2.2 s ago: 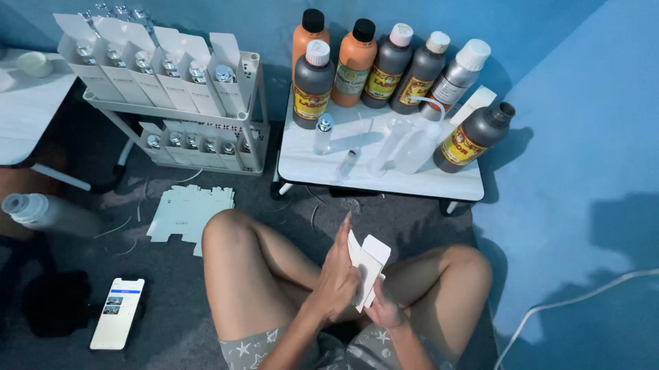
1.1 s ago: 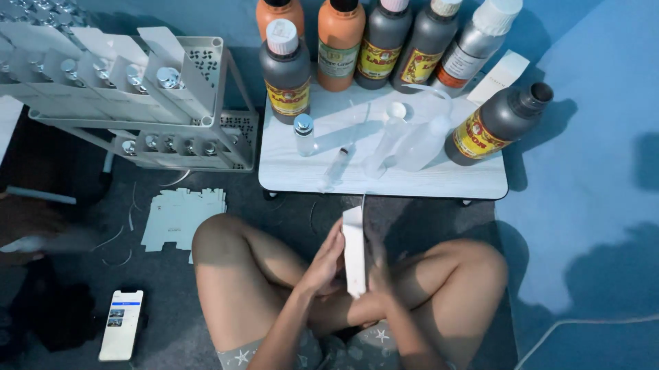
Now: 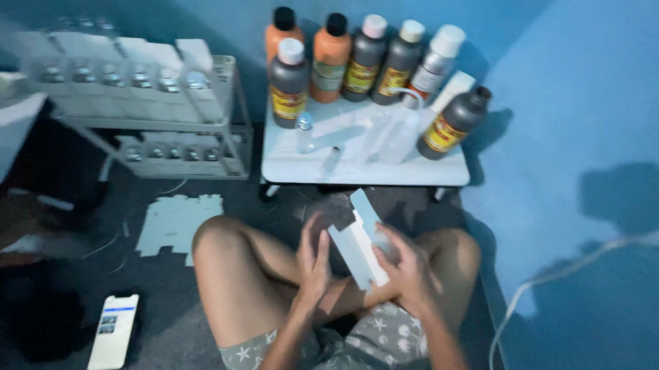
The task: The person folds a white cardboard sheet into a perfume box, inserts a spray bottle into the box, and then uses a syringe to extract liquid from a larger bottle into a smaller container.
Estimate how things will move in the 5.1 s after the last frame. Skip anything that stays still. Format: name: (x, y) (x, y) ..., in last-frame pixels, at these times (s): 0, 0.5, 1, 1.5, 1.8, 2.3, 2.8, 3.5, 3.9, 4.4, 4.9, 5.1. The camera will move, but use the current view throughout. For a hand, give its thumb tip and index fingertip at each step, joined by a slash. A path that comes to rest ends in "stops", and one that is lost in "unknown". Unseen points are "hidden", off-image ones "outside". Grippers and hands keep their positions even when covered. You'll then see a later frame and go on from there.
white cardboard perfume box: (361, 245) (449, 325) (455, 304) (448, 301) (445, 301) (446, 304) (446, 305) (445, 310) (442, 309) (451, 310) (451, 318) (449, 319)
left hand: (323, 235)/(317, 216) (457, 281)/(442, 281) (452, 269)/(444, 270) (440, 266)/(432, 272) (445, 269)/(438, 273) (455, 274)/(444, 275) (467, 269)/(454, 269) (450, 271)/(440, 269) (446, 280)/(446, 282) (444, 280)/(439, 278) (457, 286)/(455, 284) (456, 290)/(453, 288)
right hand: (377, 250)/(377, 227) (458, 297)/(457, 291) (478, 282)/(471, 278) (474, 278)/(467, 275) (465, 276)/(464, 274) (467, 278)/(464, 277) (466, 277)/(465, 276) (462, 284)/(472, 286) (472, 287)/(470, 284) (469, 293)/(470, 292) (470, 303)/(467, 295) (463, 307)/(463, 298)

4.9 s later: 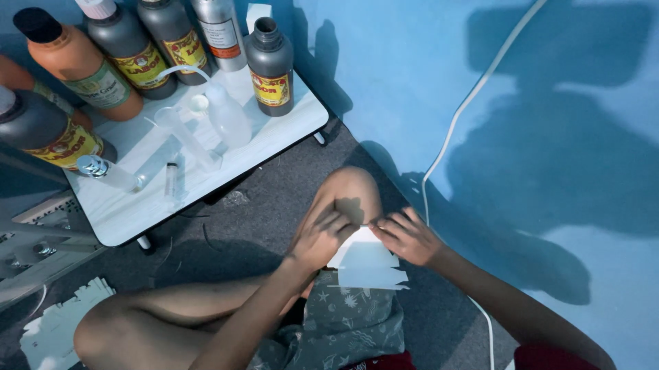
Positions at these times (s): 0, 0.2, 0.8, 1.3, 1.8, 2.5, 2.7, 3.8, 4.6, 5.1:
white cardboard perfume box: (368, 260) (367, 262) (371, 269) (368, 280) (365, 285) (359, 300) (361, 300) (342, 278) (357, 305) (365, 320)
left hand: (358, 230)/(357, 228) (358, 235)/(355, 234) (354, 244)/(352, 239) (348, 264)/(351, 255) (352, 255)/(350, 256) (361, 259)/(362, 258) (355, 265)/(360, 258) (298, 246)/(296, 245) (303, 275)/(312, 276) (308, 296)/(312, 294)
right hand: (378, 235)/(373, 229) (378, 240)/(373, 232) (373, 237)/(373, 225) (388, 248)/(388, 240) (383, 250)/(382, 250) (371, 262)/(371, 262) (372, 256)/(374, 262) (332, 235)/(334, 214) (326, 253)/(347, 262) (334, 266)/(332, 268)

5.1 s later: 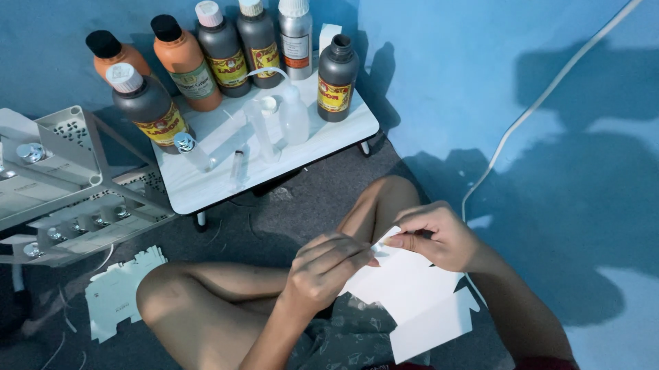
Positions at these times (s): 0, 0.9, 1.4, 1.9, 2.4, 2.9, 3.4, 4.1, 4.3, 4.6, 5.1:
white cardboard perfume box: (414, 291) (422, 299) (420, 298) (423, 301) (420, 298) (392, 241) (269, 177) (264, 175) (260, 177) (247, 180) (241, 181)
left hand: (369, 257)/(372, 257) (383, 262)/(384, 255) (381, 263)/(385, 259) (377, 264)/(380, 272) (364, 262)/(369, 271) (217, 278)/(223, 283) (256, 200)/(231, 166) (226, 179)/(220, 156) (228, 177)/(227, 158) (230, 178)/(233, 163) (228, 176)/(228, 161)
right hand: (387, 244)/(382, 247) (393, 248)/(400, 256) (391, 250)/(392, 256) (389, 256)/(387, 260) (400, 250)/(385, 244) (425, 200)/(423, 204) (306, 223)/(320, 181) (301, 192)/(293, 172) (287, 185)/(299, 153) (271, 184)/(262, 157) (263, 184)/(251, 155)

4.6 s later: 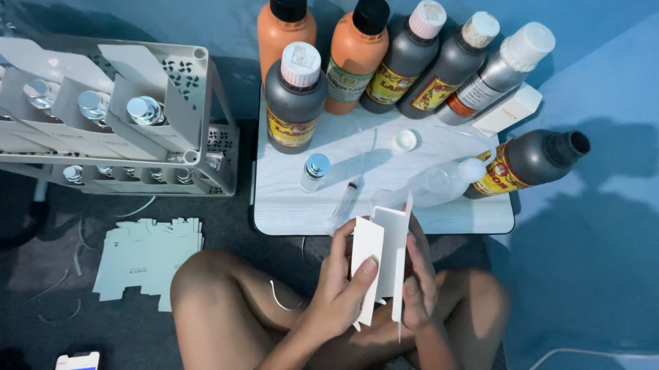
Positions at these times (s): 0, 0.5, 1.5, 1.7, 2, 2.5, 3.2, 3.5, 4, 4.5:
right hand: (410, 285)/(408, 238) (399, 277)/(400, 234) (395, 276)/(399, 234) (396, 277)/(399, 234) (396, 277)/(399, 233) (398, 277)/(400, 232) (397, 277)/(398, 232) (396, 276)/(399, 231) stops

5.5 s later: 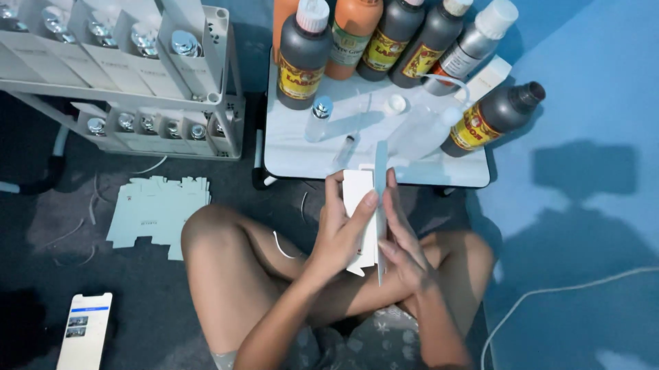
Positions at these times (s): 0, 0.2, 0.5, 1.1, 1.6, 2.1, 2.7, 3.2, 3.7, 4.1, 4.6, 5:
white cardboard perfume box: (364, 216) (375, 235) (381, 248) (383, 251) (394, 247) (420, 239) (427, 239) (421, 239) (426, 238) (431, 241) (437, 247) (442, 250)
left hand: (372, 195)/(354, 172) (385, 215)/(367, 189) (391, 225)/(374, 200) (389, 224)/(376, 205) (389, 224)/(372, 200) (404, 298)/(405, 274) (403, 297)/(404, 289) (401, 297)/(394, 291) (403, 297)/(406, 286) (412, 299)/(409, 294) stops
right hand: (380, 238)/(384, 188) (387, 258)/(390, 210) (389, 269)/(393, 221) (391, 280)/(393, 236) (392, 313)/(407, 245) (407, 295)/(436, 244) (409, 291)/(441, 250) (410, 294)/(435, 250) (413, 287)/(438, 250) (417, 290)/(450, 241) (429, 288)/(465, 234) (423, 289)/(453, 236)

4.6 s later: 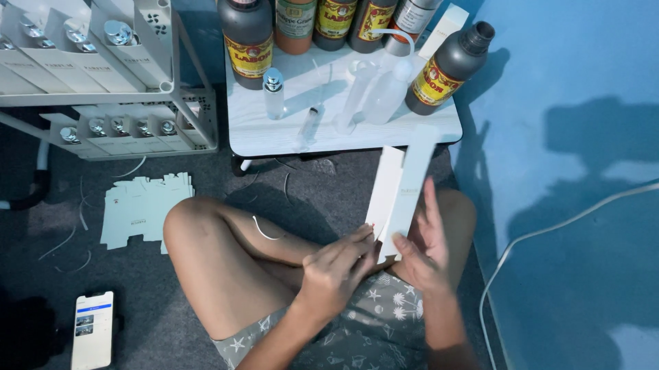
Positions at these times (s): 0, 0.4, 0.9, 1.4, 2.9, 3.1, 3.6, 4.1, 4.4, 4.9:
white cardboard perfume box: (398, 197) (404, 200) (426, 206) (448, 238) (440, 246) (431, 244) (398, 207) (380, 221) (362, 231) (303, 194)
left hand: (373, 247)/(370, 246) (373, 251)/(370, 244) (368, 257)/(380, 238) (384, 264)/(381, 257) (376, 264)/(391, 252) (377, 266)/(390, 255) (401, 232)/(391, 185) (366, 240)/(356, 195) (374, 243)/(334, 184) (271, 192)/(288, 176)
right hand: (396, 238)/(430, 183) (392, 241)/(419, 187) (397, 244)/(442, 200) (408, 261)/(467, 251) (397, 260)/(462, 266) (411, 250)/(453, 248) (376, 239)/(383, 252) (394, 265)/(442, 211) (401, 260)/(395, 212) (352, 271)/(386, 211)

